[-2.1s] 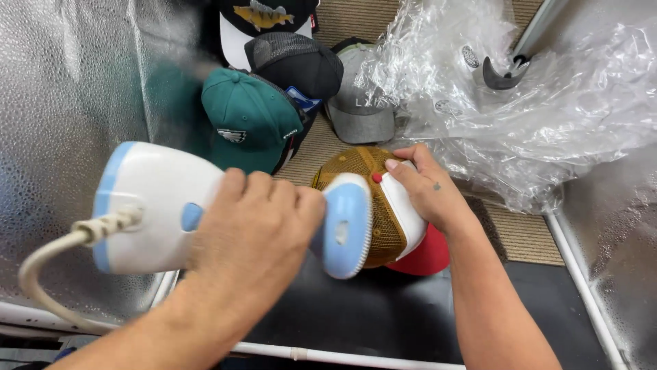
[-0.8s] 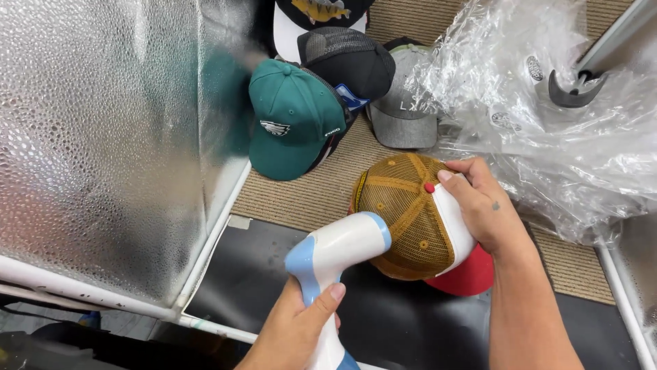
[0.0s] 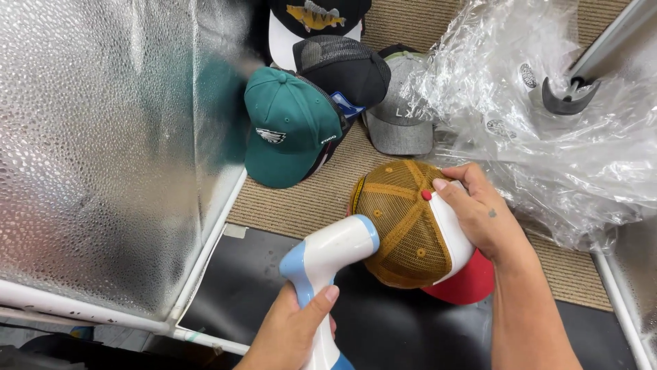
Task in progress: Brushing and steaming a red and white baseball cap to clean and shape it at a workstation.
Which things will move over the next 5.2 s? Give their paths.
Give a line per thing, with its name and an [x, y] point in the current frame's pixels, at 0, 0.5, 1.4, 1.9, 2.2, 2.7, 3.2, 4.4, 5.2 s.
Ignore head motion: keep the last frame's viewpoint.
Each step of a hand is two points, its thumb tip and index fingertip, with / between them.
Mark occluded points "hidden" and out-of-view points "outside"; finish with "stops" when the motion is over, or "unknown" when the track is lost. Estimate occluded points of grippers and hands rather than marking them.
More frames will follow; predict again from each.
white and blue handheld steamer: [318, 290] [278, 257] [315, 135] [369, 113] [304, 124] [317, 129] [305, 125] [282, 152] [322, 122]
red and white cap with brown mesh: [421, 229] [423, 231] [416, 235] [415, 232] [415, 232] [416, 230] [408, 218] [402, 230] [401, 234]
left hand: [333, 287]/[332, 283] [309, 254]/[283, 229] [355, 148]/[342, 135] [389, 121]/[386, 113] [344, 148]/[329, 132] [357, 145]/[341, 131] [339, 137]/[325, 129] [322, 166]/[306, 150] [360, 152]/[350, 124]
right hand: [439, 182]/[440, 178] [437, 185]/[438, 179] [451, 179]/[439, 181] [466, 186]/[458, 168] [458, 184]/[458, 181] [455, 182]/[451, 180] [415, 224]/[470, 182] [422, 246]/[445, 185] [420, 251]/[451, 187]

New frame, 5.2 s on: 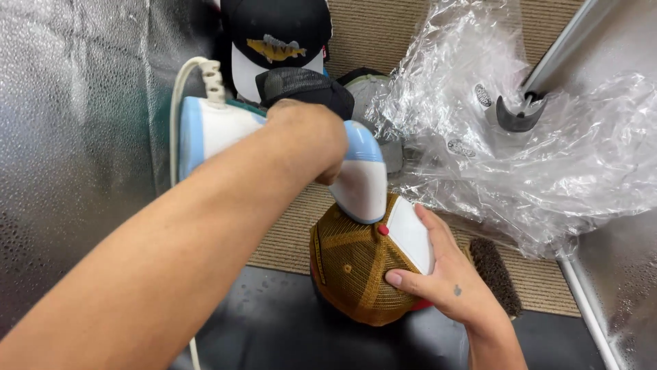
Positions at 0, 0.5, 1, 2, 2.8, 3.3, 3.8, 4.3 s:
white and blue handheld steamer: [287, 152] [268, 175] [298, 219] [247, 294] [261, 302] [261, 284] [255, 282] [268, 262]
red and white cap with brown mesh: [374, 259] [376, 257] [387, 252] [402, 264] stops
left hand: [326, 182]/[317, 152] [309, 192]/[305, 172] [332, 191]/[324, 194] [299, 259]/[301, 236] [307, 269]/[294, 280] [304, 261]/[295, 261] [299, 260]/[290, 260] [310, 241]/[279, 219]
right hand: [391, 277]/[420, 208] [393, 271]/[426, 205] [430, 295]/[451, 257] [424, 206]/[416, 193] [416, 214]/[408, 203] [415, 213]/[408, 197] [414, 213]/[407, 197] [410, 215]/[402, 204]

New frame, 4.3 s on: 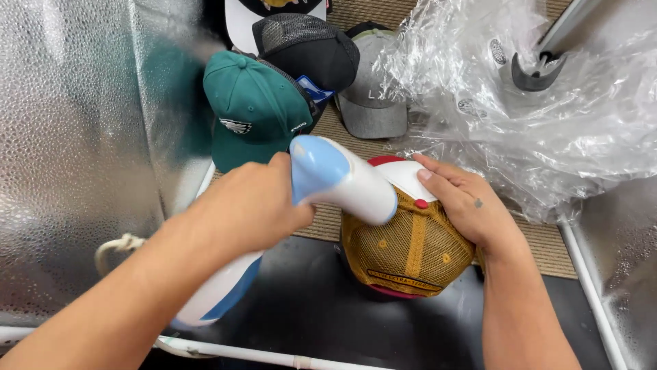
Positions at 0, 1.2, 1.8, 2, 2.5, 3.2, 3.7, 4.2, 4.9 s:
white and blue handheld steamer: [269, 224] [307, 327] [294, 284] [279, 272] [302, 244] [226, 256] [340, 259] [313, 230] [298, 228]
red and white cap with brown mesh: [408, 228] [410, 231] [410, 232] [409, 232] [415, 230] [412, 231] [415, 233] [410, 217] [400, 215]
left hand: [312, 203]/[278, 181] [324, 306]/[320, 316] [309, 242]/[306, 258] [305, 246]/[301, 249] [369, 233]/[373, 217] [282, 270]/[258, 243] [361, 248]/[357, 265] [334, 215]/[332, 243] [316, 209]/[313, 217]
right hand: [417, 175]/[407, 166] [423, 180]/[412, 173] [419, 179]/[414, 166] [419, 175]/[413, 182] [446, 168]/[420, 161] [451, 171]/[421, 159] [459, 174]/[422, 163] [478, 173]/[470, 159] [460, 167]/[446, 158]

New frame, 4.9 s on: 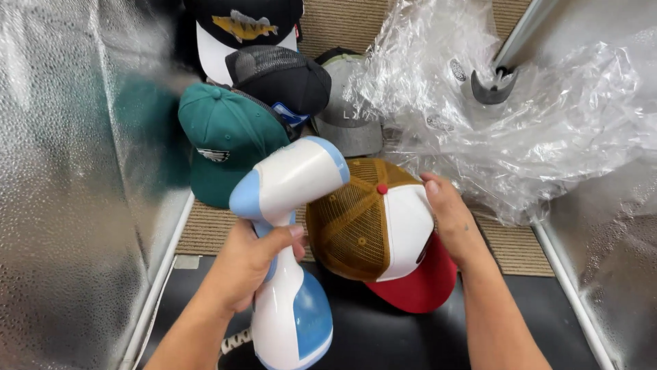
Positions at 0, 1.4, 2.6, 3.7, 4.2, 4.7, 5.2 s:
white and blue handheld steamer: [282, 252] [260, 184] [226, 239] [249, 273] [248, 268] [250, 250] [230, 219]
left hand: [299, 231]/[297, 240] [307, 185]/[296, 155] [277, 223]/[245, 195] [283, 243]/[275, 252] [282, 238]/[276, 244] [281, 224]/[277, 230] [286, 214]/[250, 184]
right hand: [432, 182]/[420, 174] [385, 159]/[374, 155] [387, 161]/[374, 155] stops

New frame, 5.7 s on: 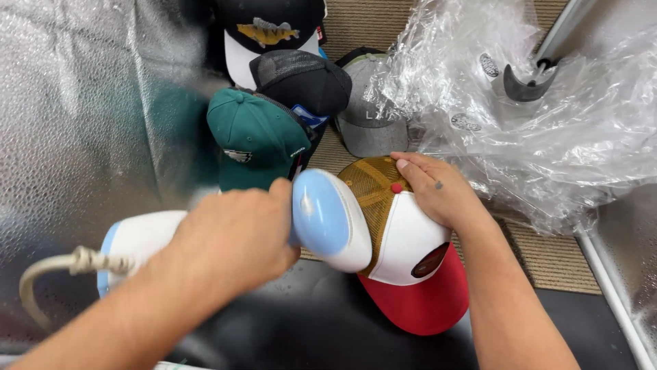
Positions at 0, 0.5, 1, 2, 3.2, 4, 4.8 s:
white and blue handheld steamer: [236, 238] [279, 273] [307, 327] [324, 328] [245, 204] [259, 168] [312, 253]
left hand: [287, 246]/[271, 205] [315, 274]/[287, 244] [329, 302]/[316, 256] [321, 279]/[336, 328] [311, 208]/[276, 173] [305, 173]/[288, 150] [331, 233]/[322, 218]
right hand: [405, 158]/[391, 156] [405, 162]/[393, 155] [405, 162]/[393, 154] [404, 163]/[391, 156] [407, 154]/[389, 154] [415, 144]/[410, 138] [442, 178]/[402, 190]

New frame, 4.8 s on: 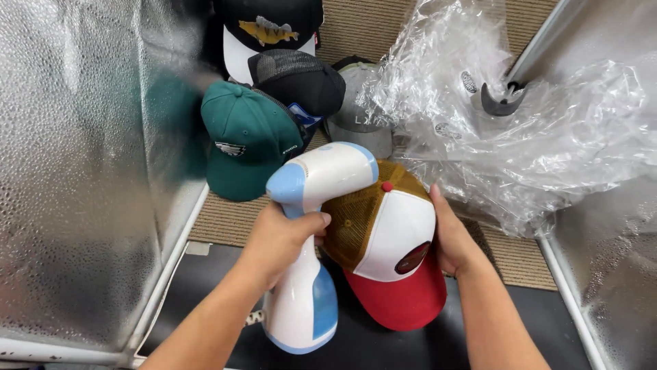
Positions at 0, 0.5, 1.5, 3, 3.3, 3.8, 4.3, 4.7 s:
white and blue handheld steamer: [304, 245] [299, 209] [258, 205] [236, 209] [255, 211] [361, 198] [254, 259] [274, 255]
red and white cap with brown mesh: [385, 243] [369, 225] [370, 226] [368, 225] [369, 227] [366, 153] [370, 222] [369, 223]
left hand: [325, 224]/[314, 212] [321, 187]/[301, 172] [316, 212]/[317, 190] [297, 198]/[306, 191] [309, 228]/[304, 193] [400, 264]/[409, 227] [281, 247]/[283, 253] [294, 244]/[298, 250]
right hand: [428, 178]/[389, 189] [425, 183]/[409, 190] [389, 137]/[367, 141] [392, 140]/[370, 143] stops

